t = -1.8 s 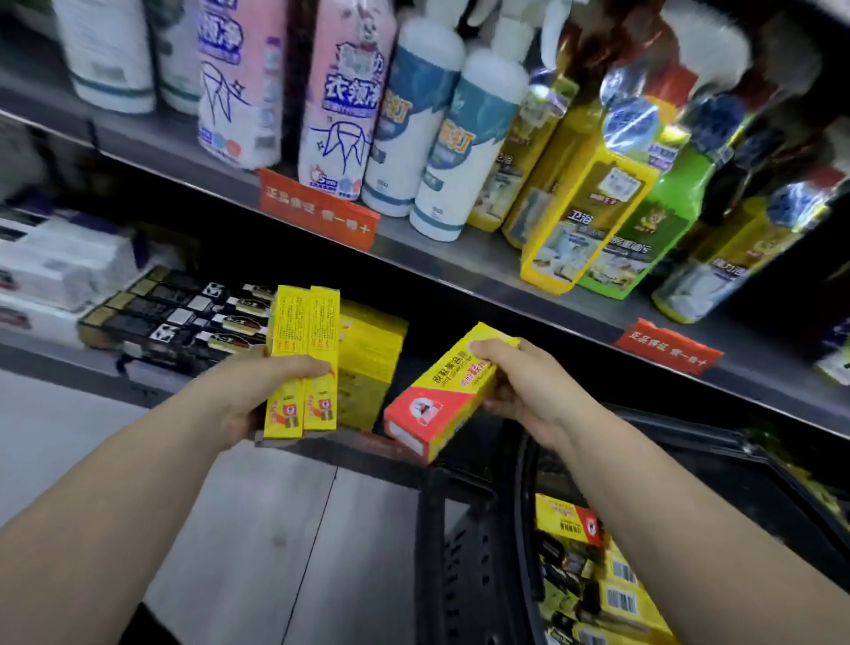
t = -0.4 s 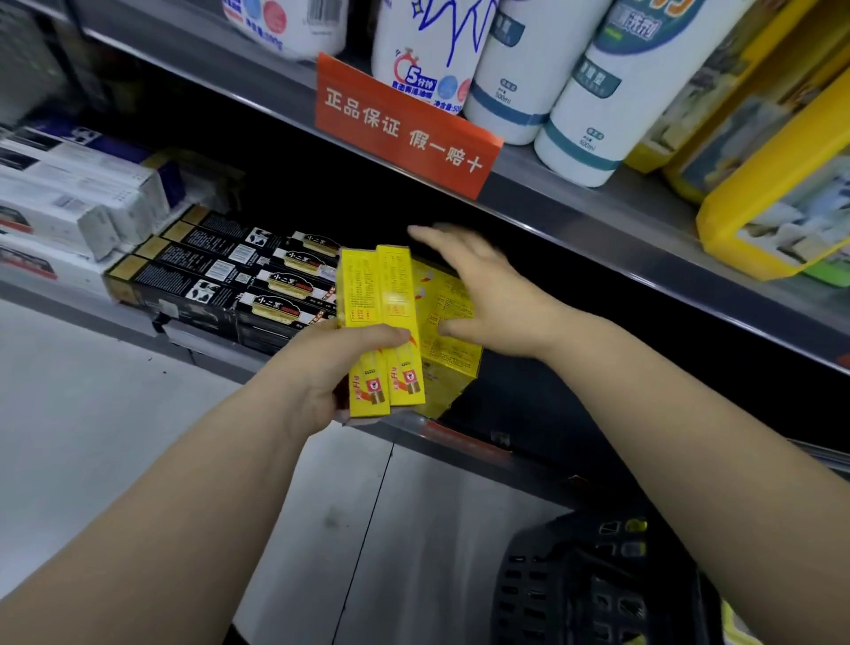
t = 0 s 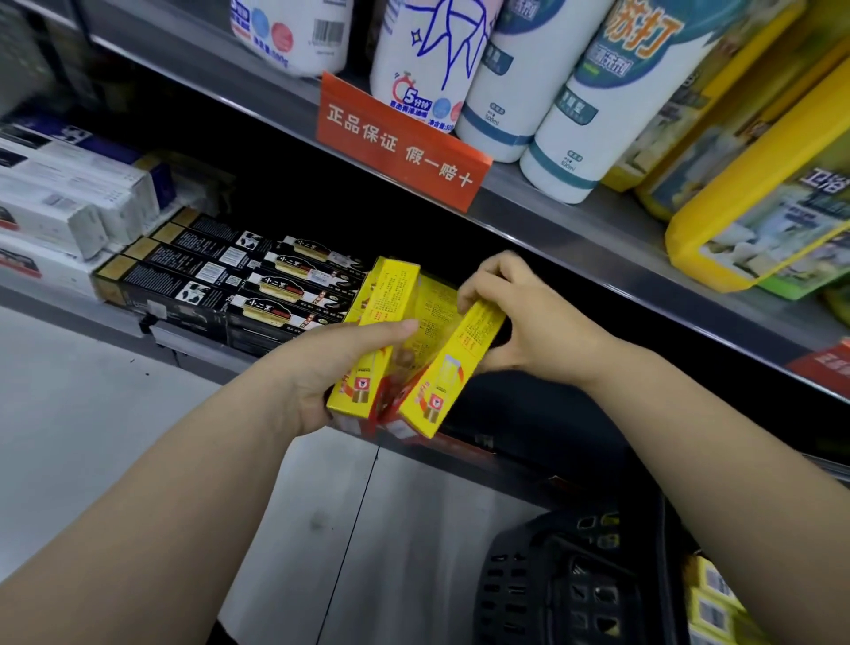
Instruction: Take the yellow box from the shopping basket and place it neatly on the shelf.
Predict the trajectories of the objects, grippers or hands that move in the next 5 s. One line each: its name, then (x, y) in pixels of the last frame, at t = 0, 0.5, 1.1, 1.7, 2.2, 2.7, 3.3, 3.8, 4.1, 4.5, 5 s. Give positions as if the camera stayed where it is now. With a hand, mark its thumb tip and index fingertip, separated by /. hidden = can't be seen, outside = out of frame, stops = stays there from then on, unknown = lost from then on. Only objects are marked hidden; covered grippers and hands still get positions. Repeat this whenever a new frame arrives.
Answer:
yellow box with red end: (446, 368) (458, 250) (423, 268) (433, 270) stops
yellow box with red end: (373, 346) (362, 324) (370, 327) (453, 317) (447, 251) (435, 256) (444, 260) stops
yellow box with red end: hidden hidden hidden hidden hidden hidden hidden (780, 615) (780, 615) (758, 604) (805, 611)
left hand: (423, 333)/(418, 352) (392, 302)/(353, 313) (394, 308)/(360, 310) (430, 349)/(392, 277) (438, 388)/(434, 338) (431, 383)/(435, 335) (475, 373)/(477, 331) (793, 638)/(805, 605) outside outside outside
right hand: (455, 375)/(453, 308) (478, 262)/(487, 236) (438, 298)/(440, 244) (472, 330)/(476, 299) (469, 253)/(474, 236) (461, 275)/(460, 256) (487, 304)/(491, 300) (780, 572)/(770, 562) outside/(760, 618) outside/(787, 605) (792, 600)/(812, 596)

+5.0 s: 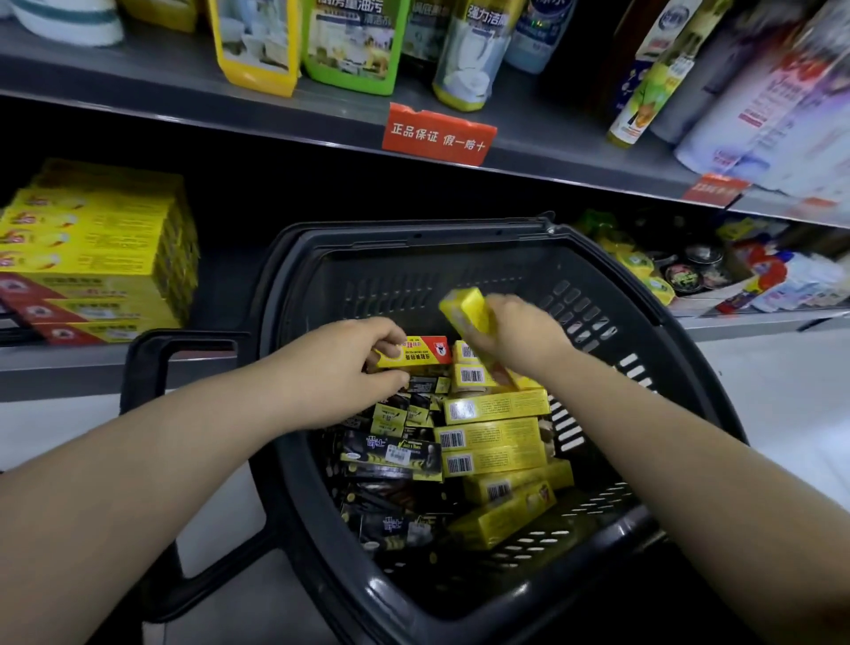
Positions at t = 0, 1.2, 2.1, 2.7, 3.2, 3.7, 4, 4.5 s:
yellow box with red end: (478, 330) (384, 344) (343, 303) (339, 309) (346, 317) (348, 318) (325, 295) (210, 293)
yellow box with red end: (489, 378) (462, 435) (382, 316) (379, 324) (382, 340) (385, 339) (374, 308) (289, 293)
yellow box with red end: (413, 351) (413, 351) (413, 351) (409, 354) (412, 348) (417, 328) (442, 274) (309, 281)
left hand: (415, 374)/(419, 338) (406, 322)/(401, 320) (394, 309)/(397, 297) (391, 312)/(399, 307) (396, 328)/(392, 304) (401, 327)/(389, 298) (377, 287)/(375, 263) (261, 260)/(272, 259)
right hand: (461, 325)/(484, 318) (442, 423)/(443, 394) (426, 358)/(427, 330) (427, 381)/(412, 329) (397, 349)/(443, 335) (403, 341)/(412, 332) (464, 218)/(441, 221) (288, 203)/(266, 231)

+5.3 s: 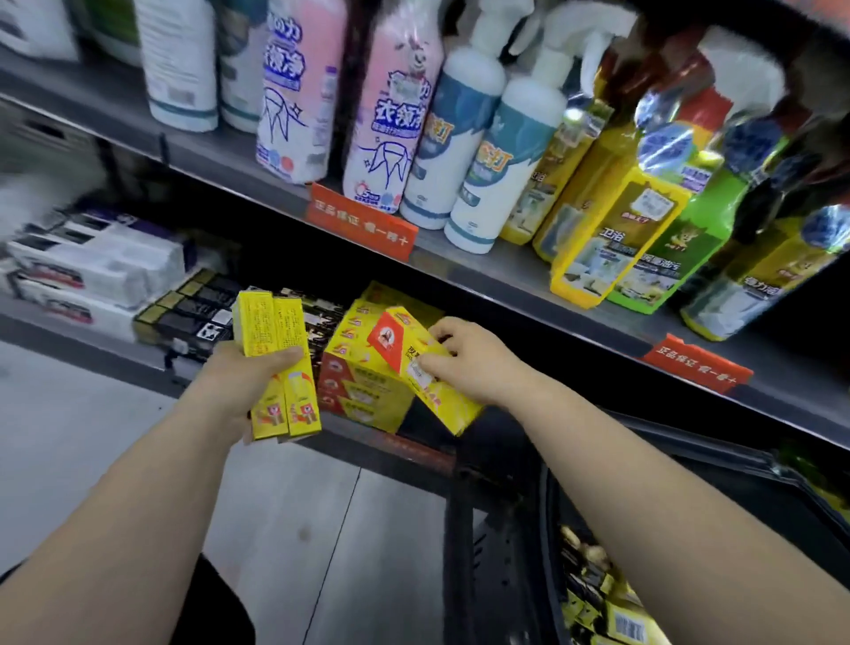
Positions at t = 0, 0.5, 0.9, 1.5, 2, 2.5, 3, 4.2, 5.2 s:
yellow box with red end: (260, 363) (276, 350) (280, 350) (304, 342) (297, 346) (319, 349) (323, 351) (418, 303) (389, 308)
yellow box with red end: (296, 366) (308, 349) (309, 350) (350, 347) (429, 344) (419, 306) (380, 319) stops
yellow box with red end: (424, 368) (368, 340) (364, 342) (375, 345) stops
left hand: (301, 350)/(294, 349) (307, 331)/(299, 335) (310, 332)/(301, 333) (350, 333)/(352, 335) (320, 314)/(322, 335) (337, 318)/(327, 327) (339, 320)/(328, 330) (354, 336)/(342, 302) (366, 347)/(347, 308)
right hand: (414, 360)/(424, 344) (370, 347)/(372, 313) (363, 358)/(371, 319) (348, 328)/(351, 290) (450, 309)/(449, 332) (450, 303)/(455, 311) (384, 357)/(399, 324) (435, 314)/(445, 294) (397, 324)/(412, 307)

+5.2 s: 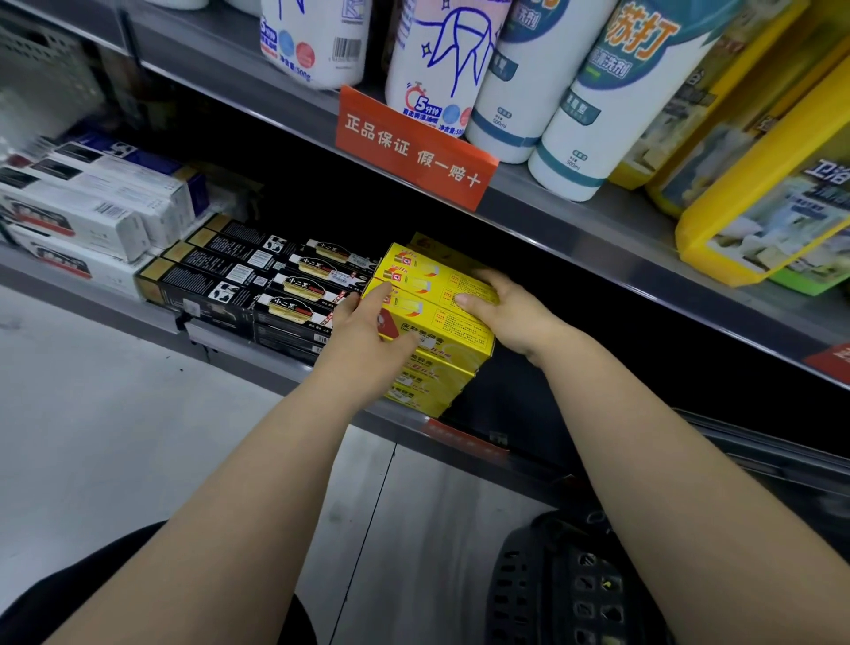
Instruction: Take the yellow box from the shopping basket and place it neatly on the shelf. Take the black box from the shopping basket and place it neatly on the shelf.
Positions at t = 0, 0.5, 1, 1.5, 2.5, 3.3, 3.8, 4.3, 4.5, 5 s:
black box with yellow end: hidden hidden hidden hidden outside (786, 643) outside (771, 586) (768, 586) (762, 603)
black box with yellow end: hidden hidden hidden hidden hidden outside outside (821, 601) stops
left hand: (415, 326)/(391, 273) (589, 420)/(606, 396) outside outside outside/(806, 636) outside/(794, 604) outside/(828, 619) (827, 597)/(814, 592) (836, 605)/(813, 598) outside/(803, 566)
right hand: (454, 294)/(470, 269) (588, 412)/(585, 403) outside outside outside outside outside (626, 636)/(610, 575) (655, 642)/(643, 611) outside

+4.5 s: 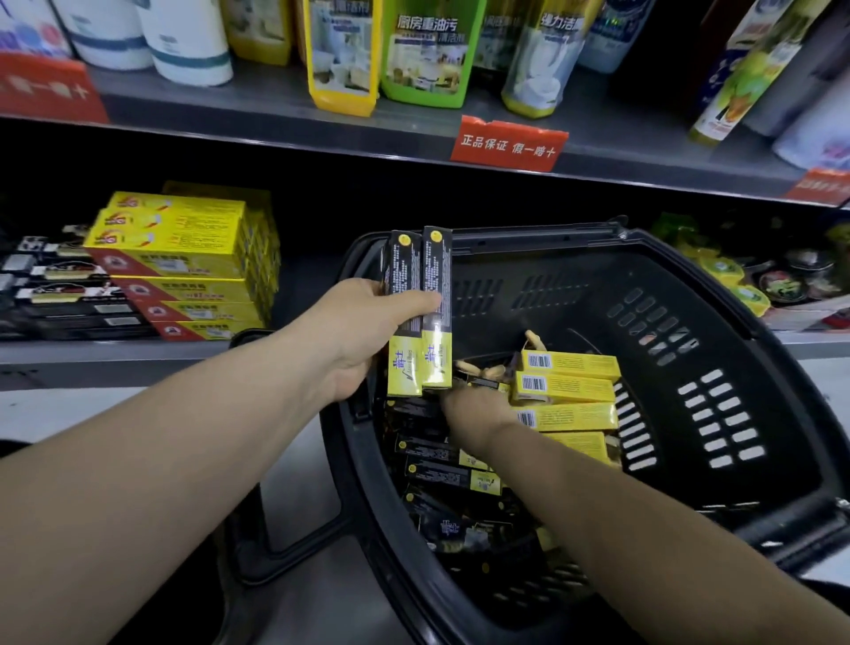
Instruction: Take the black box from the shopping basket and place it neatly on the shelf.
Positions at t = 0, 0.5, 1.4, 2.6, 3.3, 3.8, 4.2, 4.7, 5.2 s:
black box with yellow end: (404, 314) (399, 325) (243, 327) (163, 335) (161, 349) (177, 344) (203, 332) (181, 346) (188, 343)
black box with yellow end: (437, 307) (433, 307) (287, 305) (202, 312) (195, 326) (212, 321) (294, 286) (316, 288) (308, 303)
black box with yellow end: hidden (468, 290) (389, 289) (343, 328) (308, 323) (320, 319) stops
left hand: (442, 304)/(436, 308) (433, 288)/(426, 291) (285, 268)/(273, 305) (204, 301)/(185, 290) (194, 305)/(184, 302) (212, 301)/(202, 297) (232, 284)/(224, 288) (206, 297)/(190, 306) (215, 294)/(205, 301)
right hand: (458, 416)/(453, 402) (480, 335)/(494, 305) (378, 227)/(366, 238) (336, 309)/(375, 323) (327, 336)/(320, 308) (262, 294)/(245, 279) (260, 264)/(262, 239) (310, 277)/(329, 276) (327, 318)/(315, 289)

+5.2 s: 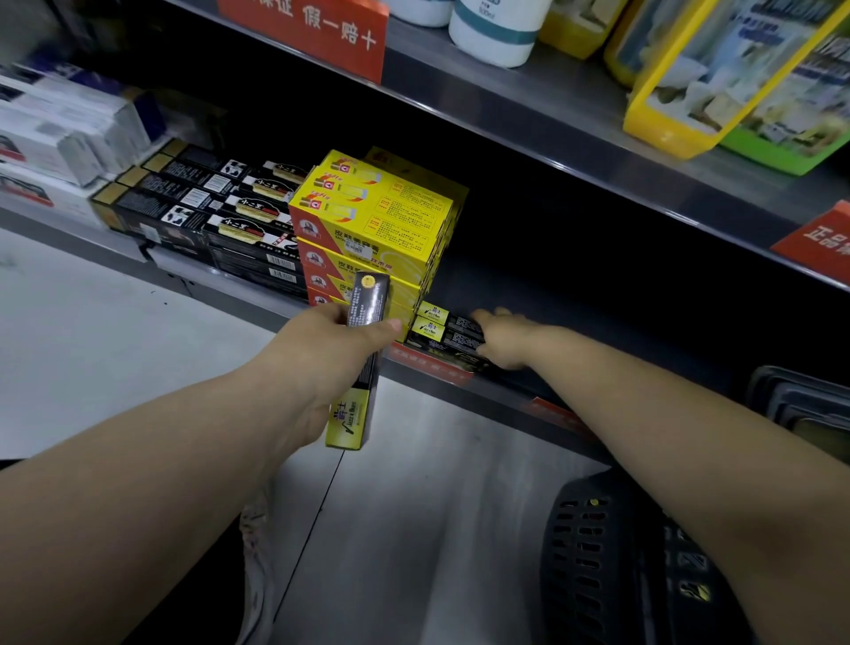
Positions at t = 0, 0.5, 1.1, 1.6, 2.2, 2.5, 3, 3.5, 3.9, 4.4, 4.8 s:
black box with yellow end: (359, 360) (404, 377) (465, 305) (468, 312) stops
black box with yellow end: hidden hidden hidden hidden hidden hidden outside outside (842, 548) (848, 554) outside
black box with yellow end: hidden hidden hidden hidden hidden hidden hidden hidden (807, 611) outside outside
left hand: (405, 314)/(389, 316) (462, 354)/(439, 328) (420, 339)/(411, 309) (486, 368)/(492, 342) outside outside outside outside outside/(810, 446) outside outside
right hand: (473, 348)/(470, 308) (438, 365)/(416, 311) (510, 321)/(491, 295) (504, 321)/(500, 293) outside/(794, 618) (763, 584)/(739, 500) (844, 553)/outside (723, 596)/(726, 536) outside/(764, 603) outside/(806, 582) outside/(665, 579)

